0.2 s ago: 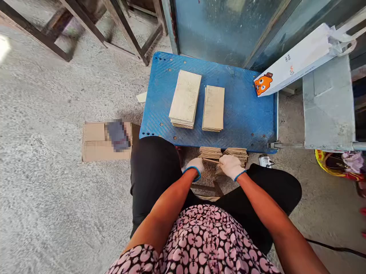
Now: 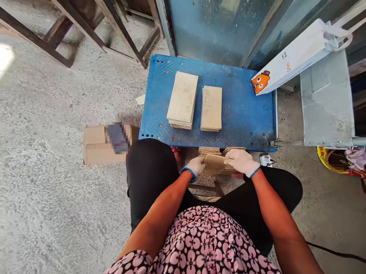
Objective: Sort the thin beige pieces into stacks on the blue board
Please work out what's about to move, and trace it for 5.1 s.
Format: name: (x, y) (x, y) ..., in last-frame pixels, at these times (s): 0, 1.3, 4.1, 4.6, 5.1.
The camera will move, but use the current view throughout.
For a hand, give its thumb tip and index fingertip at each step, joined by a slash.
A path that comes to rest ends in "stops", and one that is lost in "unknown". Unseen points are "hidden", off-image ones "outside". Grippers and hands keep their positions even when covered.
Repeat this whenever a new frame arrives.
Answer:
thin beige rectangular piece: (214, 162) (218, 104) (212, 105) stops
thin beige rectangular piece: hidden hidden (209, 161) (209, 164) (212, 144)
left hand: (205, 166)/(207, 163) (218, 103)/(210, 96) unknown
right hand: (225, 161)/(227, 162) (220, 108)/(220, 105) (215, 166)/(217, 170) (215, 172)/(214, 169) (209, 157)/(224, 138)

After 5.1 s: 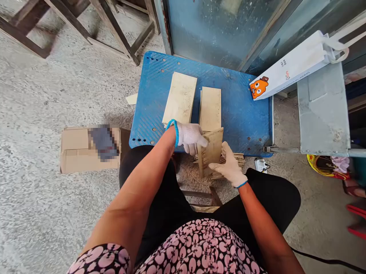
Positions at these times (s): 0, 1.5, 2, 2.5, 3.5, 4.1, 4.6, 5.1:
thin beige rectangular piece: (211, 151) (215, 110) stops
thin beige rectangular piece: hidden hidden hidden hidden hidden (207, 164) (207, 167) (218, 155)
right hand: (209, 165)/(223, 144) (201, 111)/(224, 101) (207, 100)/(226, 96) (222, 156)/(223, 156) (214, 166)/(219, 162) (212, 166)/(215, 162) (204, 177)/(211, 167) (201, 172)/(228, 152)

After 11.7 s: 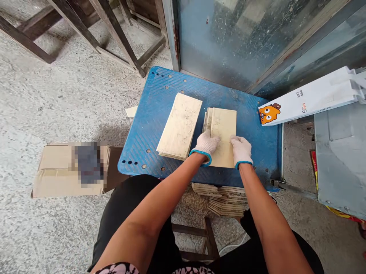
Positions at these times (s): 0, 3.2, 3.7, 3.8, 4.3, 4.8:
thin beige rectangular piece: (223, 137) (215, 133) stops
left hand: (219, 137)/(218, 135) (216, 140)/(210, 139) (215, 139)/(206, 139) (214, 141)/(202, 139) (214, 209)/(207, 195) (198, 209)/(196, 196)
right hand: (231, 136)/(230, 139) (223, 140)/(221, 141) unknown

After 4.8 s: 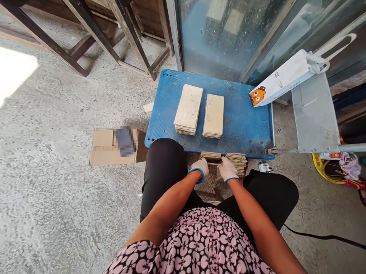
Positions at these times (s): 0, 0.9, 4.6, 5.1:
thin beige rectangular piece: (213, 162) (220, 165) (213, 111) (213, 111)
left hand: (205, 170)/(203, 163) (213, 163)/(217, 160) (207, 153)/(209, 151) (208, 154)/(210, 152)

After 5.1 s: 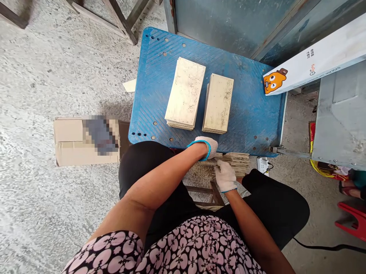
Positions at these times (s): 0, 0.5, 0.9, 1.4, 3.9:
thin beige rectangular piece: (213, 161) (212, 162) (232, 157) (231, 129) (217, 108)
left hand: (209, 156)/(211, 151) (205, 158)/(208, 156) (227, 160)/(220, 158) (234, 129)/(228, 137) (211, 179)/(207, 169)
right hand: (217, 168)/(217, 164) (221, 165)/(219, 166) (255, 154)/(252, 151) (214, 152)/(242, 135) (219, 169)/(216, 175)

